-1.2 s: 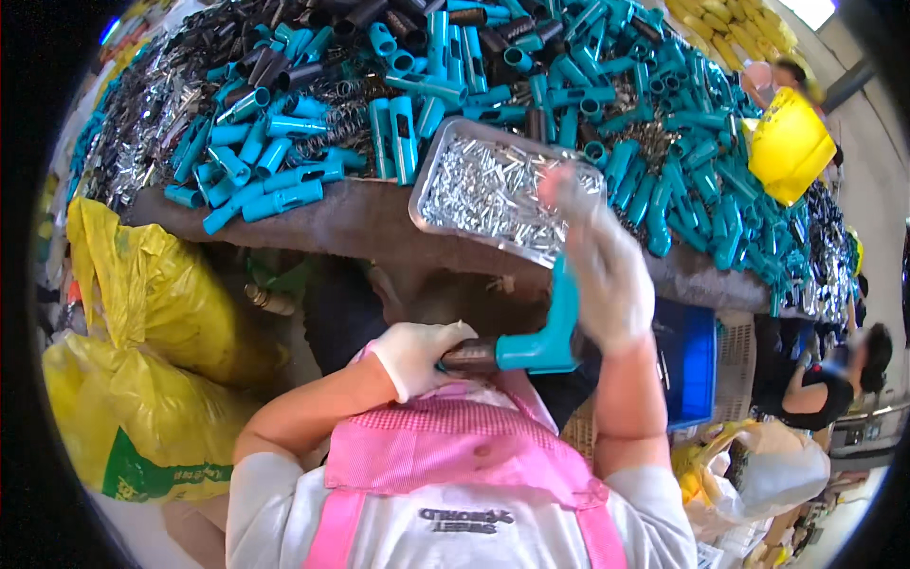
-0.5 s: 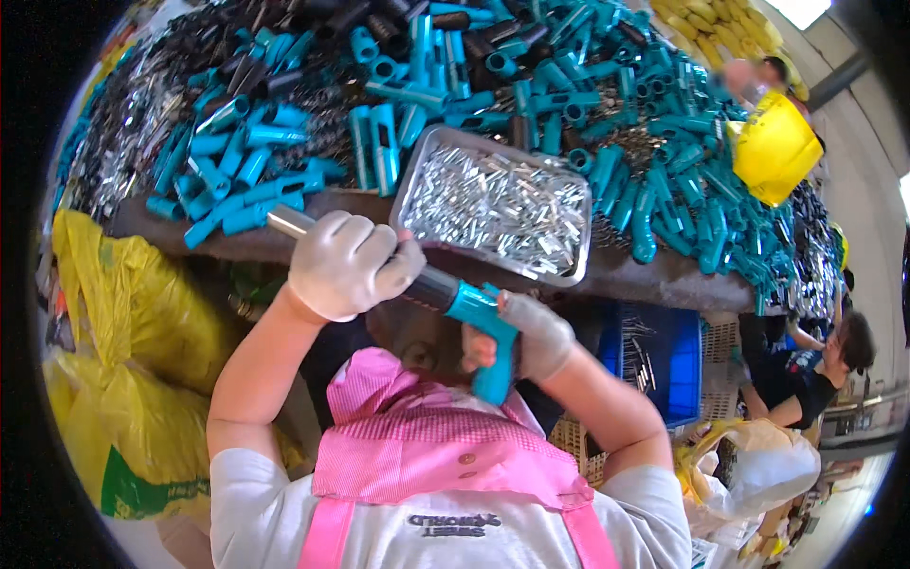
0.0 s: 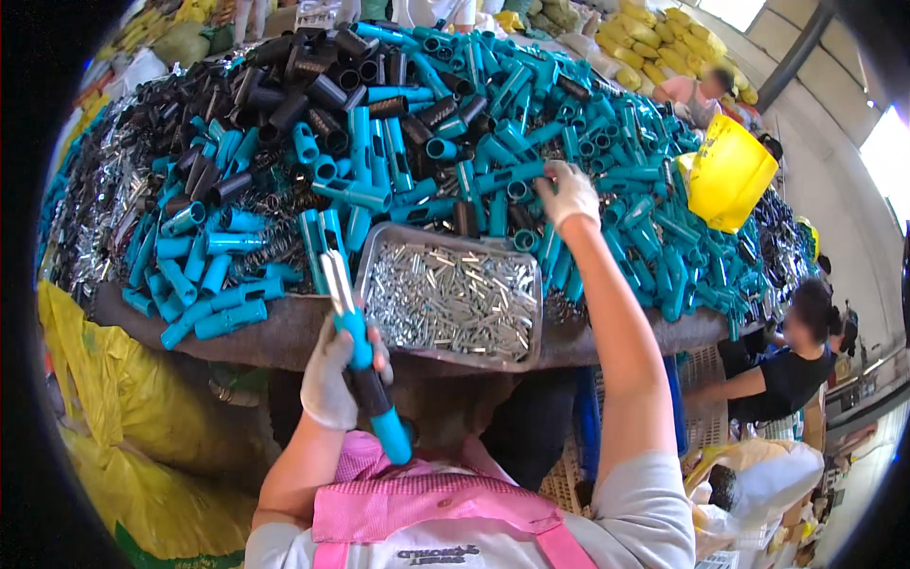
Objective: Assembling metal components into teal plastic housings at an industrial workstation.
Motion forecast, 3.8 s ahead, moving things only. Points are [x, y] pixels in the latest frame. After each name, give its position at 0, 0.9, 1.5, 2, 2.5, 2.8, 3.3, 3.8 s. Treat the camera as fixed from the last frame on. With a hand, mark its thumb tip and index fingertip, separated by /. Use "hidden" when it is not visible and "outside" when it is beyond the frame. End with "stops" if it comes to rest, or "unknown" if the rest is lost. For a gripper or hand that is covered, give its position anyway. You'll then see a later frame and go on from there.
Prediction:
teal handle assembly with black grip and metal tube: [363, 367] [394, 381] [390, 389] [383, 414] [408, 406] [390, 428] [369, 457] [357, 445]
small silver metal fitting: hidden hidden hidden hidden [479, 346] [476, 394] [481, 423] [477, 422]
left hand: [344, 332]/[360, 301] [390, 362]/[406, 346] [387, 368]/[405, 351] [380, 392]/[401, 377] [422, 406]/[438, 390] [422, 442]/[433, 415] [419, 460]/[418, 430] [413, 449]/[413, 421]
right hand: [541, 182]/[551, 168] [594, 179]/[594, 180] [576, 186]/[575, 178] [590, 188]/[578, 179] [500, 353]/[483, 334] [499, 402]/[482, 394] [486, 433]/[480, 409] [474, 442]/[463, 413]

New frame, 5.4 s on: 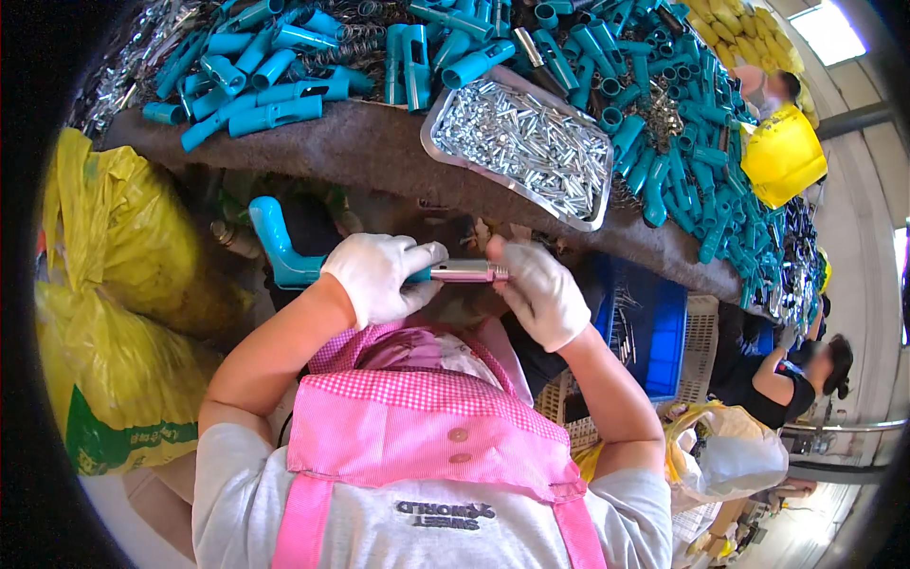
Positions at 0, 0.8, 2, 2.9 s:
teal handle assembly with black grip and metal tube: [364, 272] [408, 275] [450, 364] hidden
small silver metal fitting: [499, 272] [537, 231] hidden hidden
left hand: [426, 289]/[435, 261] [464, 271]/[458, 239] [354, 379]/[352, 372] [431, 290]/[425, 295]
right hand: [500, 277]/[496, 240] [522, 257]/[519, 217] [457, 360]/[460, 340] [422, 331]/[426, 326]

